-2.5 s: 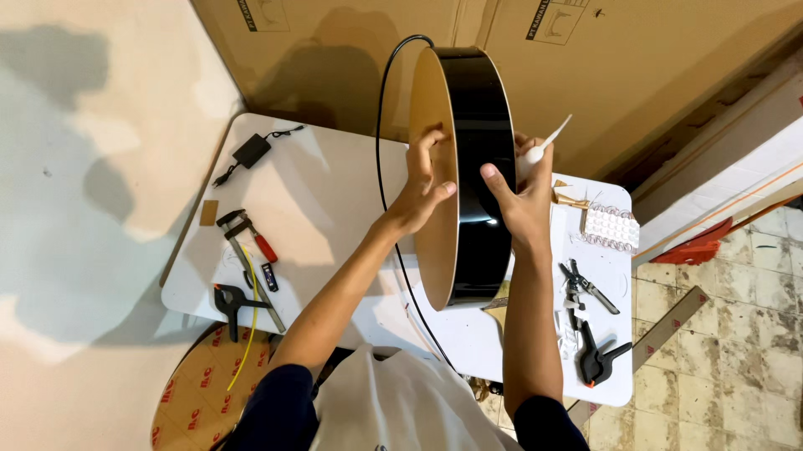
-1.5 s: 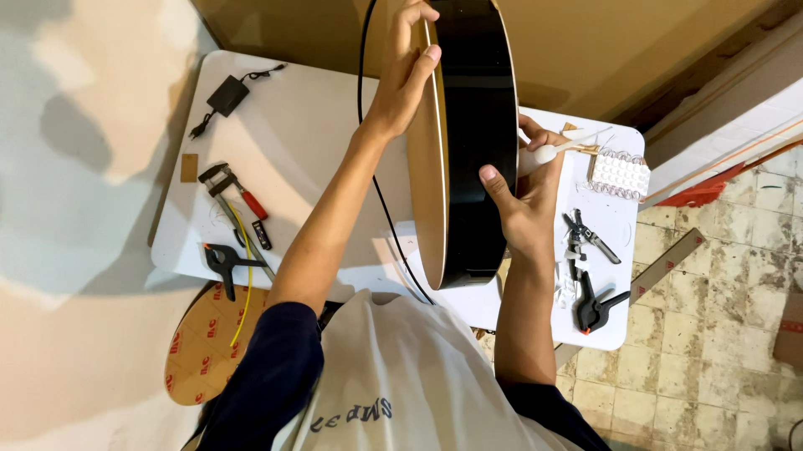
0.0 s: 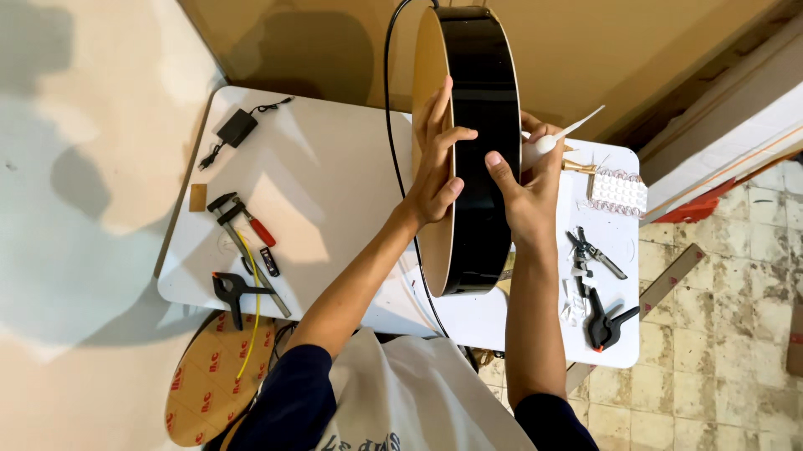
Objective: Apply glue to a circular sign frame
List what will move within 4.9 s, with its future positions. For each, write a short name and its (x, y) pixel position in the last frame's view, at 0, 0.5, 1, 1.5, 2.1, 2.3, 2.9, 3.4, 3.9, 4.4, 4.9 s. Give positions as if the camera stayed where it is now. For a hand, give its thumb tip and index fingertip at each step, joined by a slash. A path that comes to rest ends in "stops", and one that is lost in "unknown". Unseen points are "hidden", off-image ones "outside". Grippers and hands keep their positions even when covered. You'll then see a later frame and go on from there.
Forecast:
round black sign frame with tan panel: (465, 150) (459, 154) (459, 157) (460, 160) (456, 165) (454, 165) (456, 160) stops
white glue bottle with long nozzle: (542, 147) (539, 154) (542, 205) (524, 229) (533, 265) (534, 269) (541, 261) (540, 248) (544, 240) (542, 233) (540, 230)
left hand: (458, 177)/(477, 138) (458, 195)/(473, 156) (456, 193)/(476, 155) (456, 190)/(474, 153) (453, 190)/(471, 151) (454, 189)/(470, 154) (452, 177)/(469, 144) (454, 174)/(469, 138) stops
right hand: (492, 153)/(528, 142) (488, 162)/(525, 149) (498, 204)/(535, 193) (457, 226)/(515, 218) (534, 269)/(543, 253) (533, 270)/(539, 258) (541, 265)/(543, 252) (545, 257)/(545, 242) (563, 236)/(552, 229) (549, 237)/(535, 229) (546, 230)/(537, 226)

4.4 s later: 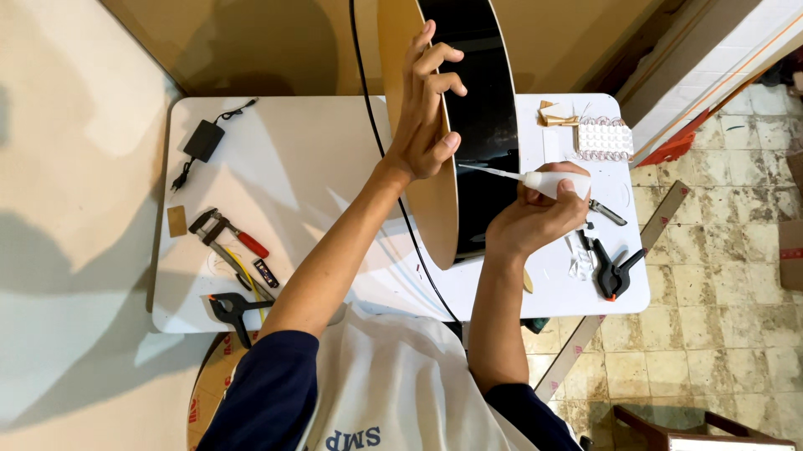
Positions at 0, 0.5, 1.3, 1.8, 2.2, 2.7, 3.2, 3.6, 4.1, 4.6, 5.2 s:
white glue bottle with long nozzle: (555, 183) (551, 181) (550, 180) (550, 181) (550, 181) (550, 182) (549, 181) (548, 182) (549, 184) (558, 181) (560, 245)
right hand: (564, 185)/(545, 180) (558, 180)/(546, 177) (555, 181)/(543, 176) (558, 181)/(543, 177) (557, 182)/(543, 177) (558, 184)/(546, 177) (554, 184)/(544, 177) (555, 183)/(542, 177) (557, 187)/(546, 178) (573, 185)/(566, 167) (556, 247)/(569, 246)

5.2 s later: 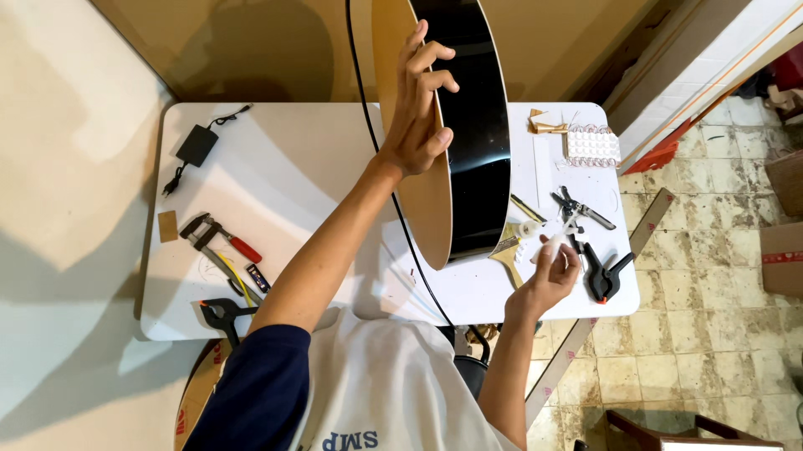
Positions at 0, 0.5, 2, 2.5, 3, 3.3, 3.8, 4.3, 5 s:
white glue bottle with long nozzle: (553, 247) (476, 265) hidden hidden hidden hidden hidden hidden hidden
left hand: (447, 128)/(454, 92) (452, 132)/(458, 94) (457, 132)/(464, 95) (454, 133)/(461, 98) (453, 134)/(460, 96) (455, 138)/(462, 99) (453, 136)/(460, 97) (450, 151)/(451, 83) (438, 141)/(445, 85)
right hand: (549, 248)/(562, 248) (470, 261)/(477, 253) (477, 223)/(500, 195) (450, 196)/(492, 164) (460, 195)/(496, 163) (460, 199)/(504, 159) (457, 197)/(503, 157) (464, 186)/(505, 145) (473, 180)/(511, 146)

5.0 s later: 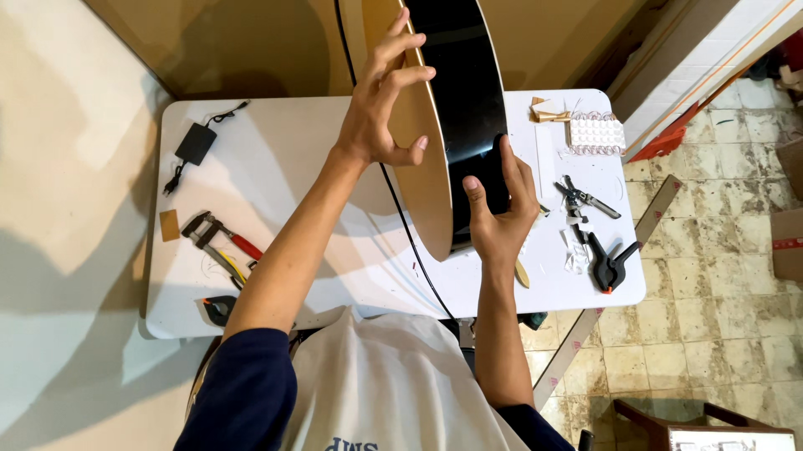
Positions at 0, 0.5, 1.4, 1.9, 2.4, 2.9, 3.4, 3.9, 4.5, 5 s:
round black sign frame with tan panel: (438, 115) (443, 114) (437, 102) (437, 104) (436, 105) (432, 104) (431, 106) (432, 110) (434, 103) (434, 99)
left hand: (432, 136)/(437, 78) (429, 131)/(433, 79) (431, 117)/(423, 76) (432, 137)/(431, 108) (442, 132)/(434, 120) (437, 126)/(435, 120) (435, 139)/(433, 129) (426, 137)/(427, 128) (407, 120)/(426, 68) (424, 108)/(424, 68)
right hand: (469, 175)/(507, 139) (481, 170)/(518, 134) (439, 64)/(459, 19) (443, 59)/(459, 11) (444, 51)/(460, 11) (444, 42)/(456, 5) (443, 43)/(456, 8) (445, 41)/(455, 6) (446, 30)/outside (449, 24)/outside

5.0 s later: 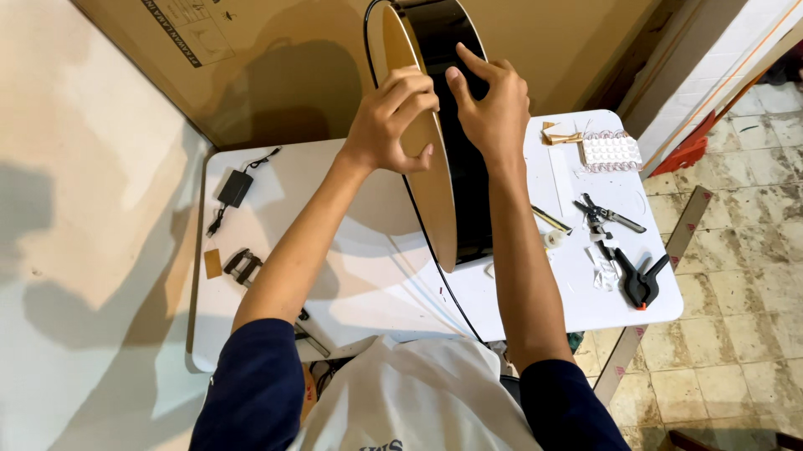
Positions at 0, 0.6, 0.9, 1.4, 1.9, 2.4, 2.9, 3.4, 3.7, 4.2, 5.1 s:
round black sign frame with tan panel: (444, 133) (442, 135) (441, 135) (444, 122) (441, 127) (446, 138) (458, 161) (461, 155) (459, 154) stops
left hand: (435, 142)/(433, 108) (436, 145)/(441, 132) (452, 158)/(447, 158) (432, 168)/(428, 126) (430, 120)/(420, 110) (448, 180)/(438, 117) (440, 192)/(432, 125) (441, 169)/(443, 96) (429, 152)/(433, 105) (441, 163)/(431, 124) (451, 168)/(456, 105)
right hand: (452, 69)/(459, 43) (453, 70)/(457, 45) (453, 69)/(459, 45) (460, 53)/(467, 34) (455, 59)/(463, 39) (478, 220)/(488, 156) (474, 231)/(487, 181) (477, 190)/(502, 136) (479, 188)/(500, 135) (475, 181)/(498, 130) (473, 175)/(497, 123)

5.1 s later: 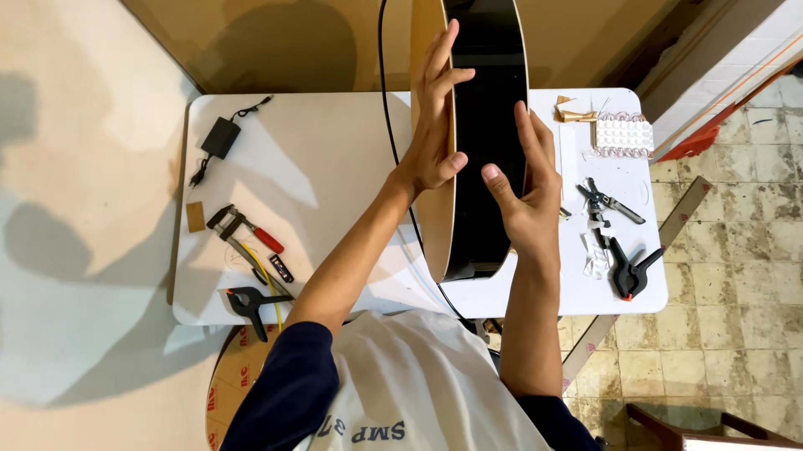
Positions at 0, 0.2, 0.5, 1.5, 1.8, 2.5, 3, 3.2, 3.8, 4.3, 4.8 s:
round black sign frame with tan panel: (469, 132) (471, 129) (469, 126) (464, 118) (463, 116) (462, 113) (462, 116) (462, 117) (464, 118) (470, 118) (464, 121)
left hand: (464, 153)/(477, 78) (470, 143)/(479, 64) (468, 135)/(478, 61) (461, 120)/(475, 70) (457, 120)/(465, 55) (459, 126)/(440, 49) (457, 131)/(453, 60) (458, 137)/(451, 59) (441, 89)/(438, 16) (451, 84)/(453, 24) (455, 93)/(442, 33)
right hand: (487, 163)/(521, 104) (490, 156)/(524, 99) (489, 150)/(527, 92) (455, 154)/(515, 79) (455, 154)/(513, 80) (454, 154)/(508, 82) (448, 161)/(507, 81) (455, 159)/(509, 84) (459, 169)/(510, 97) (466, 167)/(518, 96) (461, 159)/(517, 87)

